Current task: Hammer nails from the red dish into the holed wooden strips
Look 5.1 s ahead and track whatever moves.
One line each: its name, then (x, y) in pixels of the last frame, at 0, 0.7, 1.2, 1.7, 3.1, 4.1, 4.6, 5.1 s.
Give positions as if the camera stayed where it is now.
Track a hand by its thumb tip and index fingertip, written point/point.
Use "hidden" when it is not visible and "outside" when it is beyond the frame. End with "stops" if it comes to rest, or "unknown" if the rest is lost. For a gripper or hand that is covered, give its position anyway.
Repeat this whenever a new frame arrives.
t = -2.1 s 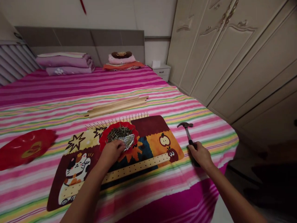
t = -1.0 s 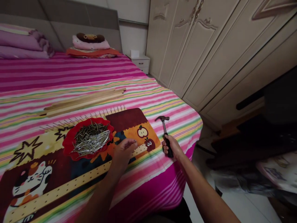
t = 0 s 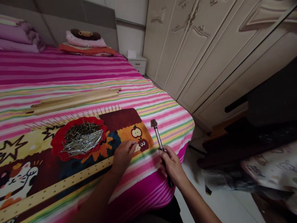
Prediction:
claw hammer with black grip: (161, 149) (156, 160) (161, 160) (163, 164) (164, 169) (154, 165) (160, 168) (157, 169)
small metal nail: hidden hidden hidden (95, 140) (131, 145) (133, 147) hidden hidden
left hand: (135, 144)/(137, 144) (136, 145)/(138, 146) (135, 146)/(137, 145) (94, 142)/(95, 141) (131, 144)/(132, 145) (133, 147)/(134, 147) (92, 142)/(93, 142) (90, 142)/(92, 142)
right hand: (160, 150)/(160, 152) (158, 164)/(152, 152) (160, 162)/(158, 152) (163, 166)/(163, 155) (165, 172)/(162, 160) (156, 170)/(151, 157) (160, 173)/(159, 159) (158, 174)/(156, 161)

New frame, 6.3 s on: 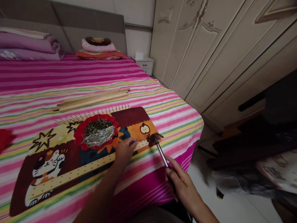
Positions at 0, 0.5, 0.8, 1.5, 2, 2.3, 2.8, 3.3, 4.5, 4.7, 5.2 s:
claw hammer with black grip: (166, 164) (157, 160) (154, 160) (165, 161) (165, 162) (166, 162) (165, 163) (154, 162) (159, 163) (159, 164) (162, 166)
small metal nail: hidden hidden hidden (108, 136) (112, 138) (129, 144) (132, 143) (133, 145) hidden hidden hidden
small metal nail: hidden hidden hidden hidden hidden hidden hidden hidden (109, 135) (107, 134) (127, 145)
left hand: (136, 142)/(137, 143) (137, 143)/(138, 145) (137, 143)/(138, 145) (107, 136)/(108, 138) (113, 137)/(112, 137) (131, 144)/(129, 143) (133, 143)/(133, 144) (133, 145)/(134, 146) (108, 135)/(110, 137) (109, 133)/(108, 135) (130, 145)/(128, 144)
right hand: (167, 167)/(163, 156) (160, 164)/(154, 152) (157, 164)/(151, 153) (166, 165)/(163, 153) (166, 166)/(163, 154) (167, 166)/(165, 155) (166, 167)/(163, 155) (156, 166)/(151, 154) (161, 169)/(158, 156) (161, 169)/(158, 156) (164, 171)/(159, 157)

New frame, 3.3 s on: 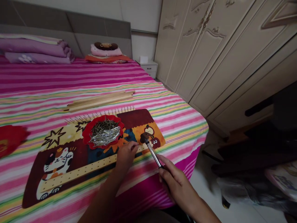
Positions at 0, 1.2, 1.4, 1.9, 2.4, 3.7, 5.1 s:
claw hammer with black grip: (159, 164) (164, 165) (164, 166) (167, 168) (166, 168) (151, 167) (160, 170)
small metal nail: hidden (115, 135) (114, 134) (132, 146) (132, 146) (134, 148) hidden
left hand: (137, 146)/(139, 147) (114, 135)/(115, 137) (115, 133)/(115, 135) (135, 145)/(133, 145) (133, 145)/(133, 145) (133, 148)/(135, 149) (110, 130)/(109, 131)
right hand: (161, 167)/(155, 156) (166, 170)/(162, 158) (166, 171)/(162, 158) (169, 172)/(164, 159) (168, 172)/(163, 159) (154, 171)/(149, 158) (162, 175)/(158, 161)

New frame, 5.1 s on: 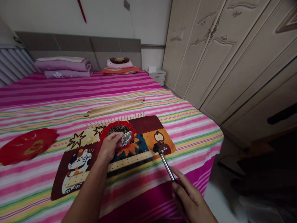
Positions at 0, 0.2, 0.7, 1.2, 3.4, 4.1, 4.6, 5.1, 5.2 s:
claw hammer with black grip: (172, 177) (172, 176) (172, 178) (169, 177) hidden (160, 175) (153, 175) (166, 176) (166, 176)
small metal nail: (122, 134) (129, 142) (140, 150) (141, 152) hidden hidden hidden hidden hidden
left hand: (124, 134)/(123, 135) (130, 142)/(128, 141) (141, 150)/(139, 149) (141, 152)/(141, 152) (135, 153)/(134, 153) (136, 155)/(137, 156) (136, 156)/(136, 157) (122, 144)/(123, 143) (121, 142)/(122, 142)

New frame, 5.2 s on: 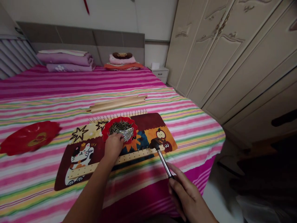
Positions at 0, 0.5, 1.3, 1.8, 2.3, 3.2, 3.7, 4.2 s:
claw hammer with black grip: (168, 172) (167, 174) (166, 176) (165, 176) (165, 176) (166, 177) (156, 173) (152, 170)
small metal nail: hidden (122, 135) (118, 135) (115, 135) (127, 144) (133, 151) stops
left hand: (123, 138)/(124, 138) (121, 136)/(122, 138) (119, 135)/(119, 136) (117, 134)/(112, 130) (130, 144)/(128, 142) (134, 150)/(132, 151) (134, 152)/(133, 154) (134, 153)/(134, 154)
right hand: (170, 175)/(166, 164) (169, 177)/(164, 165) (168, 179)/(163, 167) (166, 179)/(162, 168) (167, 180)/(163, 167) (166, 181)/(163, 168) (159, 177)/(154, 163) (154, 175)/(149, 162)

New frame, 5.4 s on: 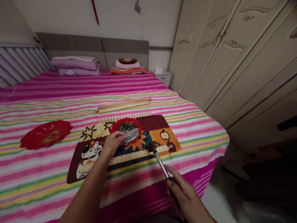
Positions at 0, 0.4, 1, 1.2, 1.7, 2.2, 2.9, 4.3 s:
claw hammer with black grip: (166, 174) (168, 177) (167, 176) (166, 176) (154, 168) (161, 171) (167, 173) (157, 176)
small metal nail: (126, 136) (130, 148) (133, 150) (134, 150) (135, 152) (134, 151) hidden hidden
small metal nail: hidden hidden hidden hidden hidden hidden (127, 134) (130, 154)
left hand: (129, 136)/(127, 135) (132, 149)/(130, 149) (136, 150)/(133, 151) (136, 150)/(134, 152) (135, 153)/(135, 153) (132, 151)/(134, 150) (128, 134)/(127, 136) (130, 153)/(130, 153)

